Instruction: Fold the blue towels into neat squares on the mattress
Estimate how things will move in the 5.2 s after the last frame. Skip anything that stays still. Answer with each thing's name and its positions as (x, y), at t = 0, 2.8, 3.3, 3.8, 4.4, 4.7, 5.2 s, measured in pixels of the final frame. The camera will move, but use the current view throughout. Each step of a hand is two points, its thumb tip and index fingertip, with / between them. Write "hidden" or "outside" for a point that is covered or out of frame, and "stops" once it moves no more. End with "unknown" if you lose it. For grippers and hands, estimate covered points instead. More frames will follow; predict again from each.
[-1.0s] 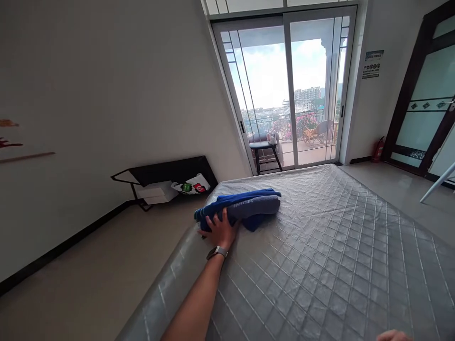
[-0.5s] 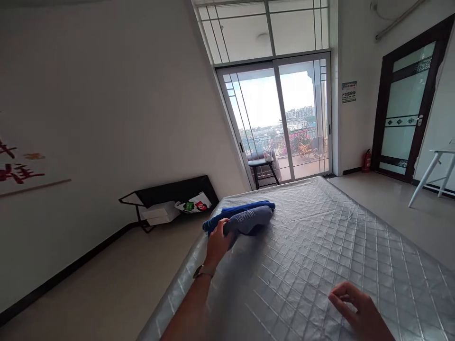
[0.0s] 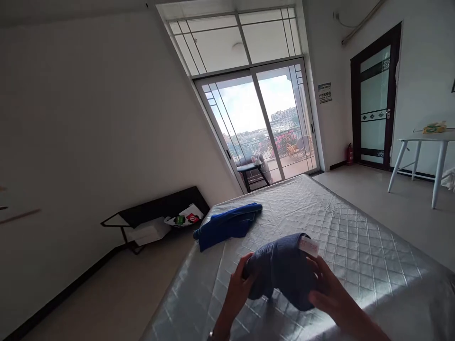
slate-blue towel with white tag: (283, 268) outside (250, 254) (267, 274) (273, 268) (271, 268) (274, 271)
left hand: (256, 263)/(254, 254) (95, 301)/(97, 306) (139, 332)/(157, 316) outside (198, 260)/(197, 264) (200, 260)/(202, 257) (197, 265)/(205, 264)
right hand: (309, 287)/(299, 253) (338, 193)/(336, 193) (351, 221)/(350, 222) (366, 252)/(365, 257) (320, 209)/(320, 212) (319, 209)/(321, 206) (324, 208)/(321, 209)

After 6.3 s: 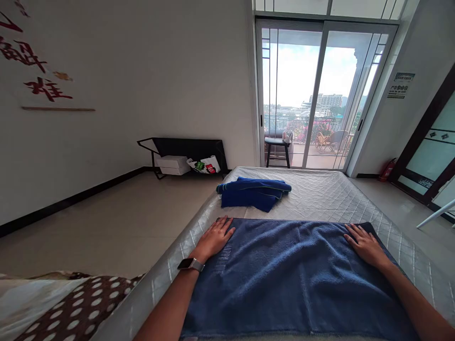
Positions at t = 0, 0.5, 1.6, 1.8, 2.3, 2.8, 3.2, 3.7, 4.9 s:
left hand: (232, 229)/(233, 219) (230, 231)/(229, 221) (243, 234)/(241, 220) stops
right hand: (344, 235)/(343, 226) (353, 238)/(351, 229) (261, 239)/(262, 227) (293, 235)/(291, 225) (319, 230)/(316, 221) (356, 232)/(354, 223) (358, 233)/(353, 223) (357, 223)/(353, 221) (288, 240)/(286, 226)

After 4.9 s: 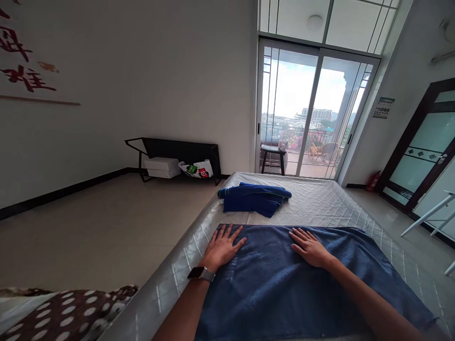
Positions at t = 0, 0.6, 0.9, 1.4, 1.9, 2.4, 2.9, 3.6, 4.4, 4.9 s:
left hand: (245, 239)/(240, 226) (245, 238)/(241, 226) (245, 238)/(241, 226) (245, 238)/(241, 225) (245, 238)/(241, 225) (244, 238)/(241, 225) (242, 239)/(239, 225) (246, 238)/(242, 227) (236, 234)/(232, 224) (240, 249)/(242, 237)
right hand: (292, 245)/(288, 232) (345, 236)/(340, 227) (353, 236)/(346, 228) (350, 240)/(346, 230) (319, 239)/(315, 229) (306, 251)/(301, 239) unknown

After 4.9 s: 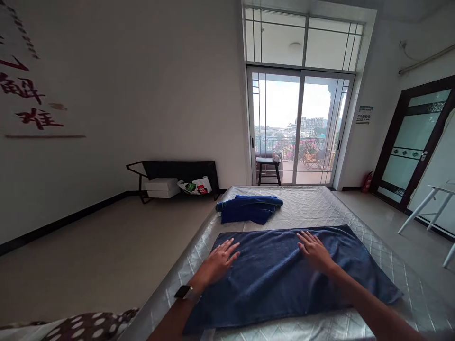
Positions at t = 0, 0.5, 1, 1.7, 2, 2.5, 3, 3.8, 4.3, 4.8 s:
left hand: (236, 255)/(238, 245) (234, 298)/(230, 274) (236, 299)/(229, 275) (236, 300)/(230, 275) (236, 299)/(230, 274) (235, 299)/(230, 274) (236, 301)/(230, 275) (238, 300)/(232, 276) (241, 303)/(233, 276) (241, 308)/(232, 276)
right hand: (300, 244)/(298, 233) (278, 269)/(279, 252) (286, 276)/(289, 257) (324, 269)/(325, 254) (321, 271)/(323, 254) (367, 268)/(361, 260) (399, 283)/(389, 280) (329, 266)/(328, 252) (258, 271)/(264, 254) (296, 254)/(296, 241)

